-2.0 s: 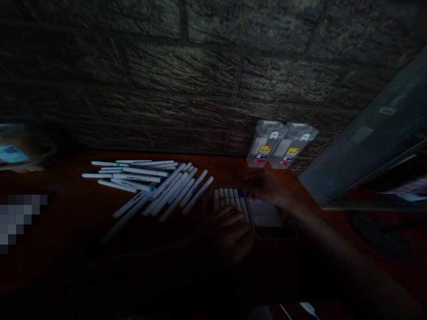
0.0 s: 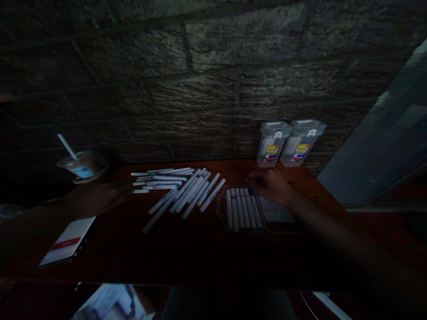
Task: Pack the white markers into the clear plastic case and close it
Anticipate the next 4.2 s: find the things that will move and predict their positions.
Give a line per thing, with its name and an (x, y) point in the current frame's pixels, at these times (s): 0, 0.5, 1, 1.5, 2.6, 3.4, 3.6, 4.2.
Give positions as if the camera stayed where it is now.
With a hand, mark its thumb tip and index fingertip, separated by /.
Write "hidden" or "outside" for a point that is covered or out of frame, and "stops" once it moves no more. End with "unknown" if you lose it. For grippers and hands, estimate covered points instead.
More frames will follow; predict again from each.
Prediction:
white marker with yellow-green end: (188, 184) (220, 178) (222, 179) (226, 175) (231, 176) (234, 174) (234, 174) (232, 177)
left hand: (135, 192)/(137, 190) (221, 171)/(224, 178) (223, 181)/(219, 185) (217, 177)/(220, 175) (222, 187)/(227, 178) (223, 181)/(226, 177) (221, 179)/(225, 178) (225, 183)/(223, 182)
right hand: (249, 179)/(247, 185) (248, 174)/(252, 185) (232, 193)/(228, 189) (243, 175)/(243, 176) (247, 170)/(249, 173) (248, 169)/(251, 172) (247, 171)/(249, 173) (244, 175)/(247, 177)

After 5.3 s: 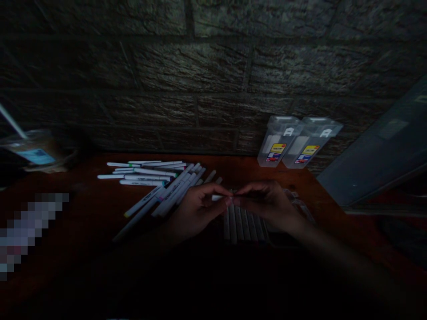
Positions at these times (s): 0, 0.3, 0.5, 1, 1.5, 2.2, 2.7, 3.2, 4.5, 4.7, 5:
white marker with yellow-green end: (235, 198) (232, 191) (227, 182) (224, 180) (232, 176) (239, 178) (234, 188) (234, 197) (237, 174) (238, 175) (238, 180)
left hand: (233, 201)/(233, 199) (224, 185)/(224, 186) (217, 177)/(218, 181) (209, 171)/(213, 176) (211, 172)/(218, 171) (217, 178)/(223, 173) (226, 191)/(222, 189) (232, 202)/(233, 198) (214, 176)/(223, 170) (219, 178)/(227, 171) (222, 183)/(227, 181)
right hand: (233, 203)/(233, 199) (241, 191)/(241, 191) (243, 187)/(243, 188) (249, 184)/(242, 176) (253, 175)/(251, 173) (255, 173)/(257, 174) (241, 190)/(241, 189) (233, 202)/(238, 198) (257, 167)/(256, 172) (257, 168)/(257, 173) (248, 179)/(247, 179)

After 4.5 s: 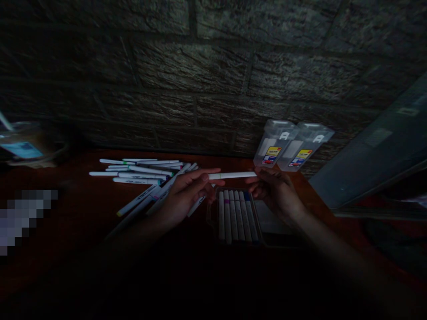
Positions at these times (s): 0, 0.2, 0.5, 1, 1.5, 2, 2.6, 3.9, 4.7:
white marker with yellow-green end: (234, 175) (235, 176) (234, 181) (229, 199) (225, 187) (226, 178) (235, 180) (224, 182) (231, 175)
left hand: (211, 176)/(221, 171) (216, 178)/(224, 172) (219, 183)/(223, 181) (226, 200)/(227, 199) (218, 185)/(219, 187) (209, 174)/(215, 173) (216, 181)/(222, 175) (217, 180)/(218, 180) (209, 174)/(219, 171)
right hand: (254, 169)/(252, 173) (253, 169)/(253, 174) (244, 180)/(243, 180) (228, 205)/(228, 200) (237, 190)/(238, 189) (248, 174)/(246, 179) (247, 174)/(247, 180) (243, 181)/(241, 187) (253, 171)/(249, 172)

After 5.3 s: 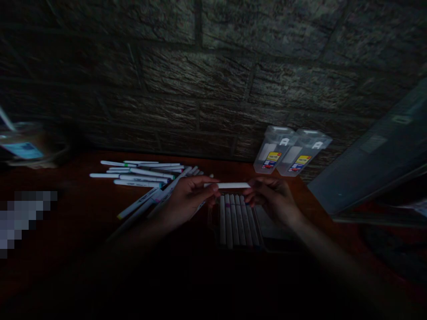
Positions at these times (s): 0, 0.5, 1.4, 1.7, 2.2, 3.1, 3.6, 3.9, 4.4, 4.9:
white marker with yellow-green end: (232, 186) (231, 202) (229, 184) (235, 182) (232, 192) (231, 184) (222, 183) (223, 186) (228, 196) (258, 177)
left hand: (219, 186)/(222, 185) (228, 204)/(231, 202) (208, 176)/(216, 177) (214, 180)/(221, 177) (223, 192)/(223, 190) (214, 178)/(218, 180) (205, 170)/(210, 169) (217, 183)/(215, 180) (230, 204)/(230, 194) (222, 198)/(227, 192)
right hand: (248, 181)/(244, 182) (231, 207)/(228, 201) (252, 178)/(244, 178) (253, 174)/(248, 177) (237, 194)/(239, 194) (248, 182)/(244, 186) (239, 190)/(233, 194) (238, 193)/(234, 192) (229, 209)/(230, 211) (256, 173)/(255, 175)

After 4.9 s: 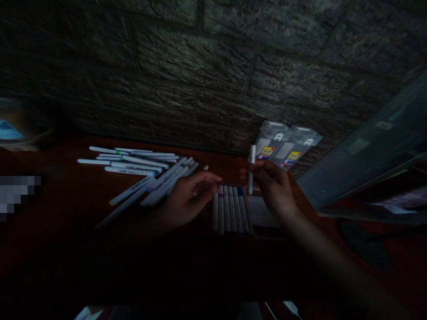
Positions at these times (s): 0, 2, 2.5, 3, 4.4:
white marker with yellow-green end: (252, 170) hidden (251, 208) (249, 205) (251, 211)
left hand: (217, 188)/(222, 183) (262, 241)/(254, 243) (262, 241)/(256, 243) (262, 239)/(255, 240) (242, 228)/(237, 229)

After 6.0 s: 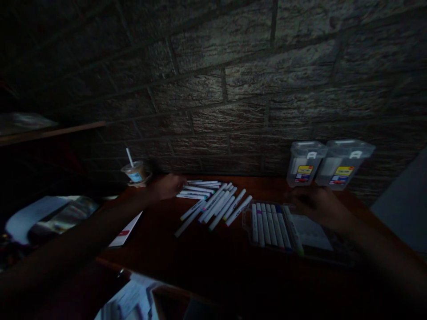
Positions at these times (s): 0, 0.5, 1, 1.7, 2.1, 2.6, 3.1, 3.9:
white marker with green band: hidden (175, 184) (170, 176) (254, 201) (261, 197) (262, 200) stops
left hand: (184, 185)/(188, 189) (176, 194)/(178, 195) (176, 181)/(173, 182) (247, 197)/(248, 197) (245, 198)/(251, 194) (248, 207)/(254, 197) (245, 201)/(253, 199) (249, 212)/(253, 202)

